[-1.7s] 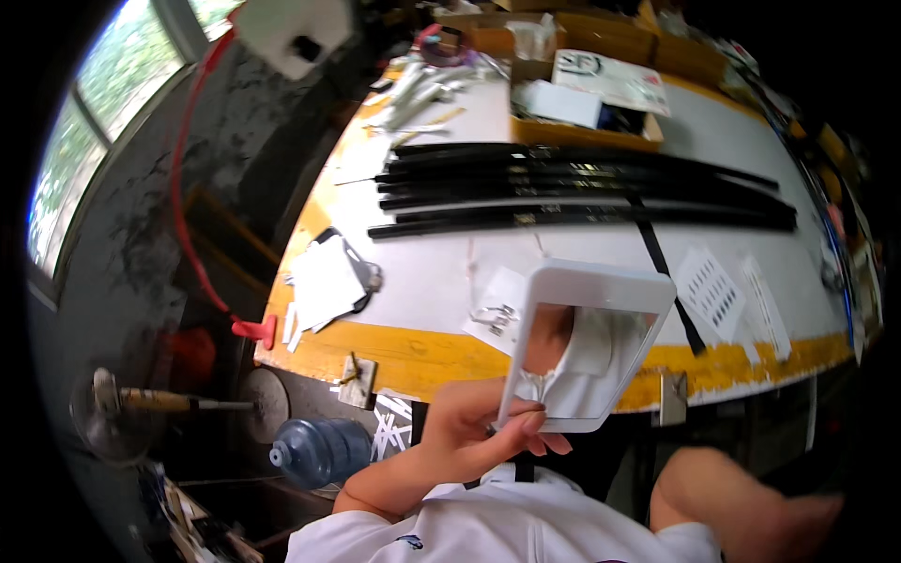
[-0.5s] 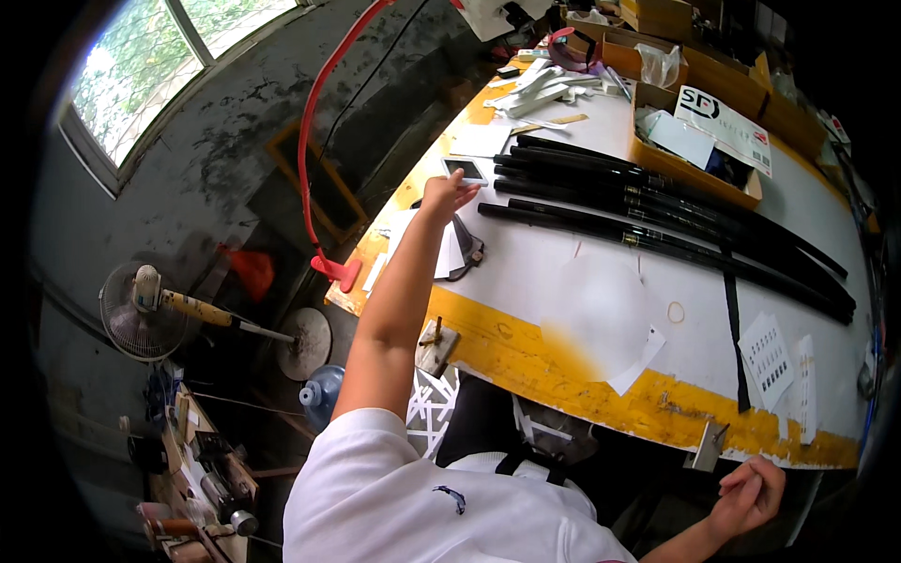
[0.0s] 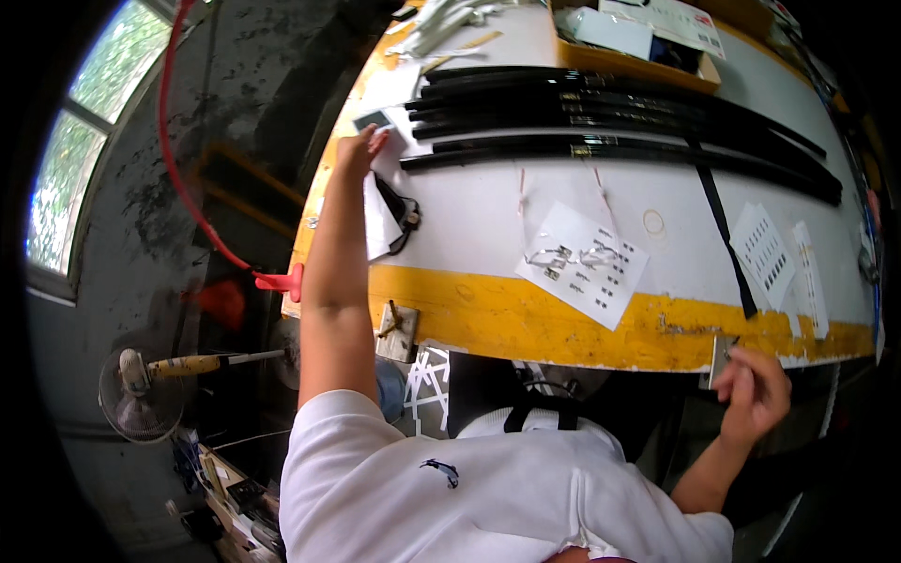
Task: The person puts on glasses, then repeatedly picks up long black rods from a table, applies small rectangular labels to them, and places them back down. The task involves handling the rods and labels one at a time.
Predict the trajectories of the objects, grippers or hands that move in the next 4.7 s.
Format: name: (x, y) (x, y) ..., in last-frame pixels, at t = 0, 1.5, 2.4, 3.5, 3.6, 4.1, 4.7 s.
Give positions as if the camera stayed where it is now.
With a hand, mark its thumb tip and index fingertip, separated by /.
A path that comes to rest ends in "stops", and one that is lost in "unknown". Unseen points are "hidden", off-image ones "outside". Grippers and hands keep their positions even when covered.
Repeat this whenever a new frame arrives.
round wire-framed glasses: (570, 258) (601, 283) (686, 343) (701, 341) (702, 341) (688, 395) (688, 456)
left hand: (373, 124)/(376, 130) (547, 255)/(525, 222) (605, 308)/(626, 266) unknown
right hand: (740, 366)/(735, 354) (641, 283)/(640, 263) (744, 369)/(754, 361) (756, 367)/(763, 364) (756, 358)/(763, 355) (765, 442)/(789, 435) (761, 502)/(793, 489)

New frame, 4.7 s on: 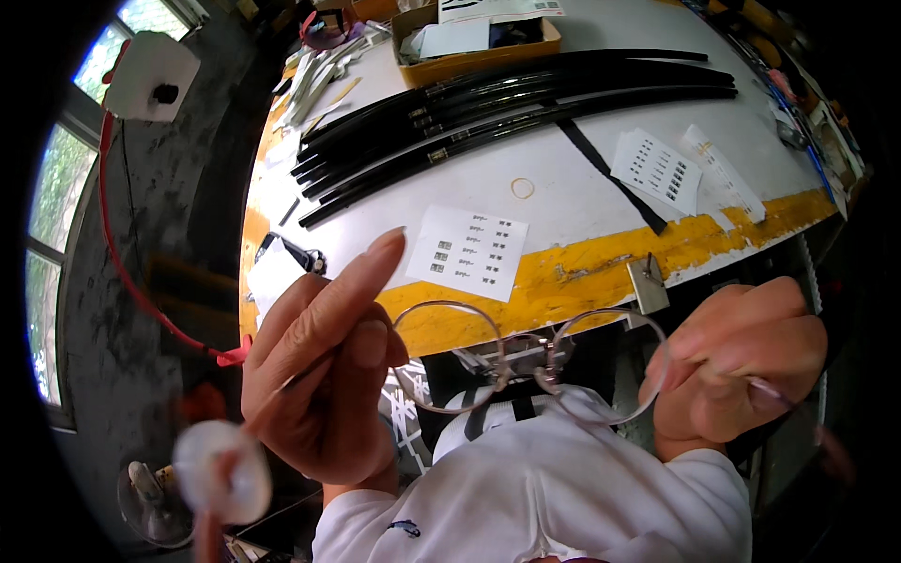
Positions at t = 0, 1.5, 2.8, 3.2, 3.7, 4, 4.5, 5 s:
long black rod with gold band: (458, 148) (458, 148) (473, 147) (451, 269) (445, 316) (458, 325) (450, 329) (450, 329)
left hand: (377, 315)/(367, 238) outside (428, 171)/(423, 158) (379, 299)/(381, 277) (388, 340)/(386, 315) (403, 347)/(401, 322) (410, 294)/(405, 275) (431, 236)/(422, 231)

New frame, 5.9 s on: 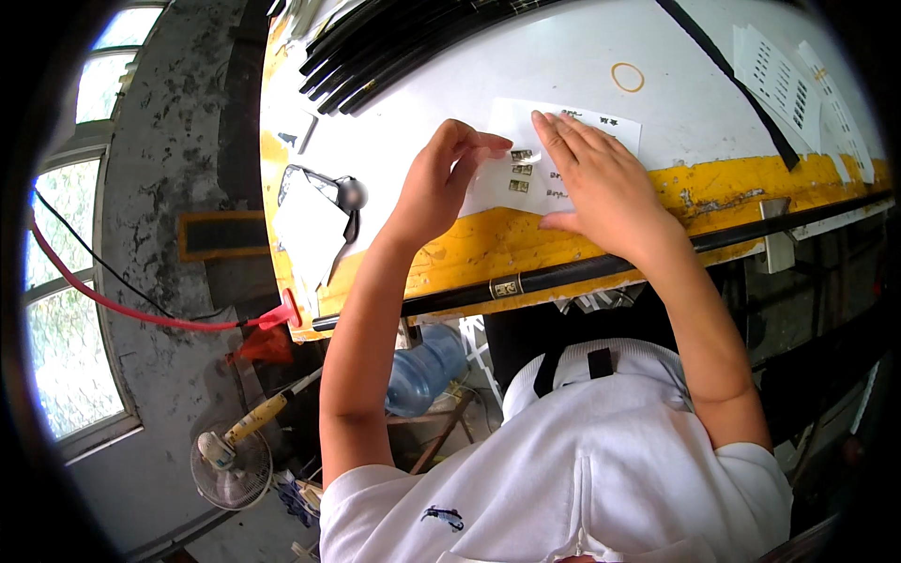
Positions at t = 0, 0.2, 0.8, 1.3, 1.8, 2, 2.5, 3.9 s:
small gold and black label on clear film: (521, 155) (514, 146) (465, 184) (543, 343) (546, 354) (537, 342) (512, 289) (515, 289)
left hand: (485, 149)/(481, 150) (477, 140)/(476, 146) (471, 197)/(446, 190) (526, 342)/(471, 337) (521, 352)/(510, 358) (511, 345)/(498, 351) (489, 297)/(478, 307) (488, 301)/(476, 309)
right hand: (549, 213)/(542, 113) (552, 214)/(544, 113) (538, 202)/(562, 142) (567, 327)/(576, 303) (566, 347)/(578, 344) (558, 332)/(570, 334) (544, 283)/(546, 288) (552, 285)/(547, 286)

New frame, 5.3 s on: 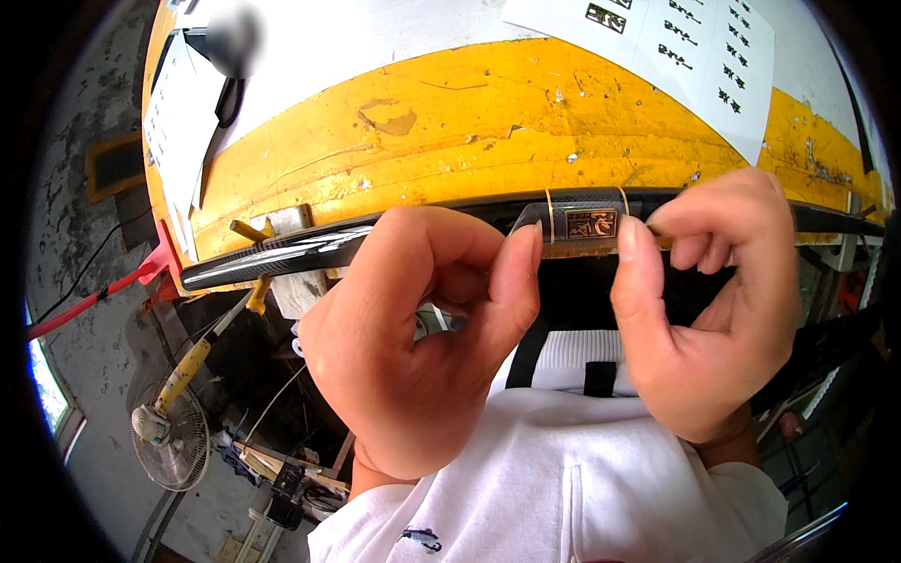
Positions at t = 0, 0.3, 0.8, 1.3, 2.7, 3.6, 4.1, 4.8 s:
long black rod with gold band: (602, 205) (602, 205) (602, 205) (784, 305) (863, 338) (813, 346) hidden hidden
small gold and black label on clear film: (590, 224) (592, 222) (580, 214) (753, 317) (857, 355) hidden hidden hidden
left hand: (512, 241)/(484, 260) (508, 239)/(481, 257) (498, 228)/(471, 262) (618, 395)/(623, 328) (730, 410)/(764, 380) (723, 367)/(738, 353) (727, 379)/(744, 361) (561, 319)/(578, 306)
right hand: (647, 233)/(658, 235) (613, 296)/(570, 215) (648, 267)/(624, 187) unknown

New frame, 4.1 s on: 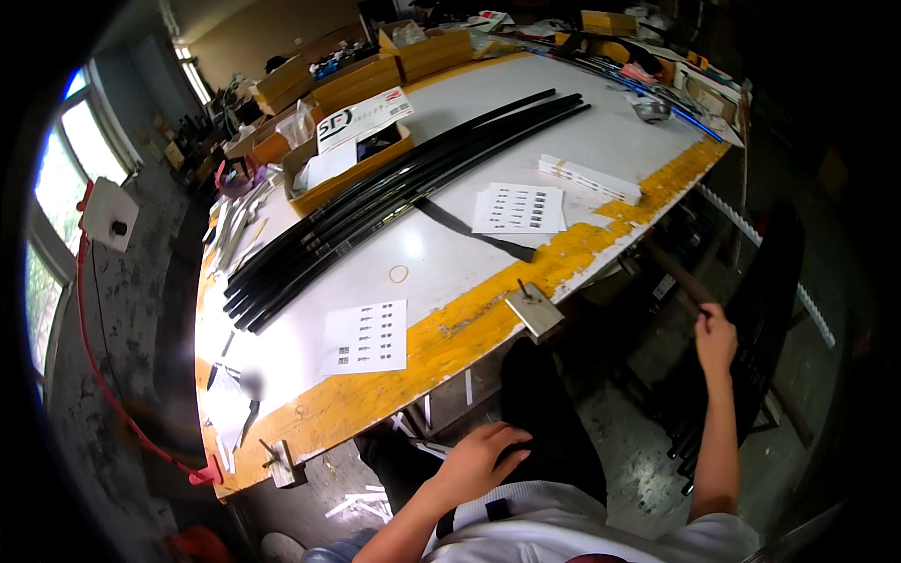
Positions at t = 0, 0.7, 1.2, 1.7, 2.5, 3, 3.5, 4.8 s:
long black rod with gold band: (341, 251) (341, 251) (342, 249) (309, 367) (345, 406) (353, 408) stops
small gold and black label on clear film: (343, 349) (343, 349) (343, 349) (343, 349) (343, 349) (343, 349) (343, 349) (293, 360)
left hand: (524, 455)/(527, 437) (388, 470)/(387, 459) (363, 449)/(362, 436) (324, 419)/(295, 392) (318, 441)/(308, 417) (316, 438)/(307, 417) (336, 348)/(332, 338) (290, 370)/(287, 371)
right hand: (701, 317)/(705, 306) (448, 213)/(432, 200) (425, 195)/(421, 193) (467, 263)/(438, 257) (469, 343)/(437, 335) (434, 350)/(417, 328) (373, 364)/(357, 313) (351, 344)/(348, 311)

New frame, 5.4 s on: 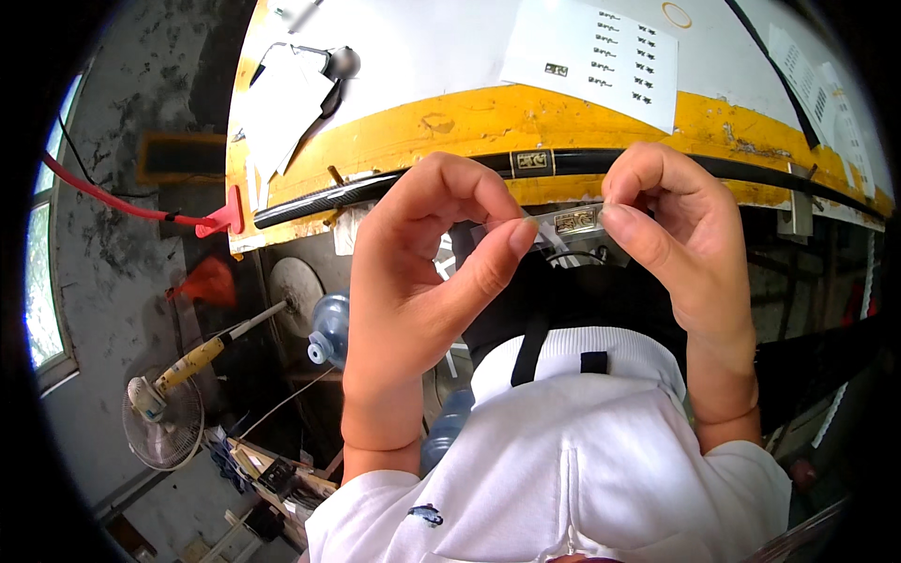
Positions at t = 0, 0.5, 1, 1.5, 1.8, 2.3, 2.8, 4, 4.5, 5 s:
long black rod with gold band: (563, 162) (563, 162) (563, 162) (563, 162) (563, 162) (563, 162) (563, 162) (712, 221) (748, 263) (825, 267)
small gold and black label on clear film: (576, 220) (565, 232) (538, 165) (541, 171) (542, 174) (542, 175) (546, 182) (693, 240) (742, 290) (830, 298)
left hand: (542, 233)/(502, 208) (520, 236)/(499, 247) (498, 172)/(479, 188) (497, 188)/(477, 190) (495, 192)/(477, 194) (495, 190)/(477, 193) (492, 193)/(476, 193) (606, 327)/(596, 274) (644, 353)/(647, 313) (691, 363)/(703, 316)
right hand: (611, 220)/(621, 211) (599, 236)/(612, 233) (576, 168)/(584, 173) (581, 175)/(583, 171) (585, 181)/(584, 174) (583, 181)/(582, 174) (566, 256)/(525, 181) (741, 260)/(774, 193) (686, 314)/(700, 278) (780, 298)/(798, 292)

